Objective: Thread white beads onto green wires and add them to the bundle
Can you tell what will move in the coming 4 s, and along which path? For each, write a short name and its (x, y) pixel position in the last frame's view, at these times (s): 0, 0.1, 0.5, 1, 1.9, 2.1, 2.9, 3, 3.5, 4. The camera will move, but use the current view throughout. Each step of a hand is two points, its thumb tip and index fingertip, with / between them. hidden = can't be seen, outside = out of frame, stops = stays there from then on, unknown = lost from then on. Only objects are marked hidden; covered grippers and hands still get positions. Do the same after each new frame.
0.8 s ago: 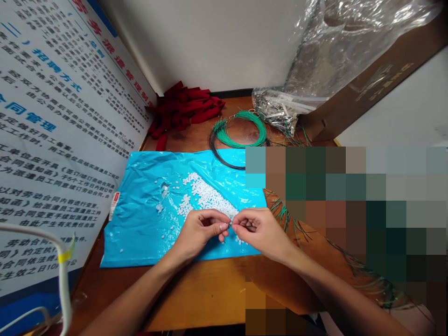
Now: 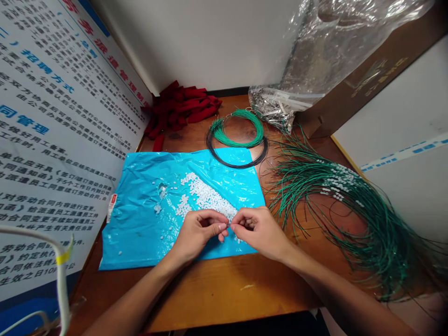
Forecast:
thin green wire: (232, 225) (232, 225) (231, 226) (230, 225) (230, 225) (230, 225) (223, 205) (222, 201) (229, 217) (218, 215)
left hand: (230, 225)/(229, 224) (230, 225)/(229, 224) (229, 226)/(230, 230) (228, 224)/(227, 222) (228, 226)/(224, 218) (228, 226)/(225, 219) (176, 190)/(167, 187) (169, 187)/(160, 186) (193, 199)/(184, 201) (215, 214)/(208, 217)
right hand: (233, 226)/(233, 232) (233, 225)/(233, 232) (233, 228)/(232, 235) (229, 225)/(228, 229) (229, 229)/(227, 225) (228, 230)/(227, 227) (255, 213)/(253, 216) (256, 212)/(254, 215) (248, 215)/(240, 206) (215, 219)/(216, 222)

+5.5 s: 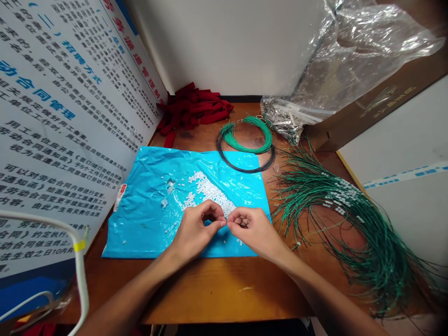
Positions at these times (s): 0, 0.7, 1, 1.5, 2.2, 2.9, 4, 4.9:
thin green wire: (230, 222) (240, 215) (242, 213) (236, 220) stops
left hand: (224, 221)/(224, 219) (224, 243)/(228, 240) (226, 238)/(229, 246) (233, 219)/(232, 223) (233, 217)/(232, 222) (234, 217)/(232, 223) (231, 217)/(232, 223) (233, 221)/(232, 223)
right hand: (231, 224)/(228, 229) (239, 217)/(238, 219) (240, 215)/(239, 217) (236, 223)/(236, 225) (237, 224)/(236, 226) (237, 221)/(236, 224) (237, 221)/(236, 226) (238, 223)/(237, 230)

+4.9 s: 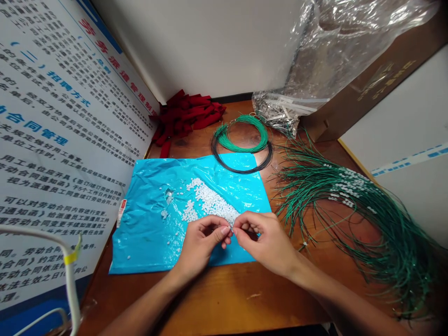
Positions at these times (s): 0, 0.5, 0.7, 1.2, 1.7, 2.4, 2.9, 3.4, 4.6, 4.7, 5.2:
thin green wire: (234, 228) (235, 228) (235, 228) (234, 228) (233, 229) (231, 227) (231, 215) (245, 219) (250, 214) (250, 212) (263, 228)
small white bead: (231, 229) (231, 229) (231, 229) (231, 229) (230, 230) (229, 228) hidden hidden (269, 217) (270, 217) (261, 228)
left hand: (232, 227)/(231, 230) (231, 226)/(230, 231) (232, 227)/(230, 231) (231, 227)/(231, 233) (229, 230)/(232, 235) (227, 229)/(232, 233) (201, 207)/(199, 211) (188, 198)/(186, 201) (193, 200)/(192, 202) (194, 198)/(193, 199) (225, 234)/(240, 221)
right hand: (236, 229)/(236, 237) (236, 231)/(236, 239) (236, 231)/(237, 238) (236, 231)/(236, 240) (233, 230)/(232, 235) (232, 230)/(229, 233) (249, 229)/(248, 230) (277, 237)/(263, 227) (274, 219)/(270, 221) (274, 219)/(270, 222) (267, 230)/(263, 232)

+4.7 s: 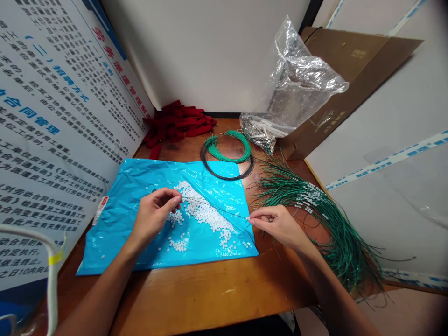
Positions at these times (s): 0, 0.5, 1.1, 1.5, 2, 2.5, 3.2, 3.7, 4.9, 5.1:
thin green wire: (231, 213) (241, 227) (233, 238) (234, 238) (230, 240) (232, 236) (237, 227) (237, 225) (222, 230) (217, 232)
small white bead: (248, 218) (240, 227) hidden hidden hidden hidden hidden hidden hidden hidden
left hand: (182, 197)/(181, 198) (208, 230)/(222, 216) (219, 247)/(226, 242) (218, 241)/(222, 238) (217, 240)/(220, 242) (213, 234)/(216, 237) (200, 228)/(203, 230) (202, 223)/(205, 226) (208, 230)/(213, 234) (210, 233)/(214, 235)
right hand: (251, 220)/(248, 223) (245, 229)/(241, 231) (230, 241)/(228, 248) (232, 240)/(229, 246) (228, 246)/(223, 243) (239, 239)/(237, 245) (257, 230)/(258, 236) (259, 230)/(260, 235) (223, 238)/(220, 233) (217, 236)/(216, 240)

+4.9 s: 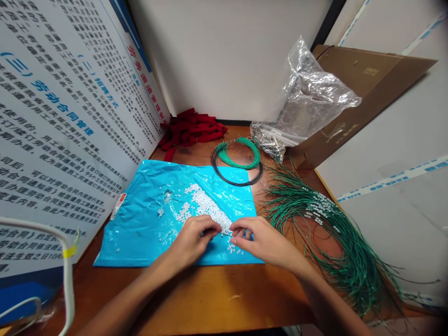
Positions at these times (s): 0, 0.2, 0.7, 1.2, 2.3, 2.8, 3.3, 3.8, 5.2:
left hand: (217, 232)/(222, 236) (220, 234)/(224, 237) (219, 231)/(221, 234) (221, 236)/(221, 240) (222, 234)/(221, 237) (219, 232)/(221, 238) (222, 234)/(225, 237) (226, 236)/(227, 240) (220, 242)/(223, 247)

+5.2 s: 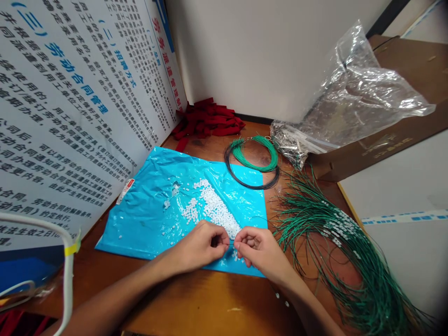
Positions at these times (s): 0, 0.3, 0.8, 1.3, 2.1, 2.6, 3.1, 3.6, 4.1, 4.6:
left hand: (225, 247)/(228, 253) (227, 244)/(229, 250) (233, 244)/(231, 246) (231, 244)/(230, 246) (235, 243)/(229, 243) (233, 239)/(230, 242) (233, 240)/(231, 244) (236, 242)/(232, 246) (235, 244)/(230, 244) (231, 246)/(229, 250)

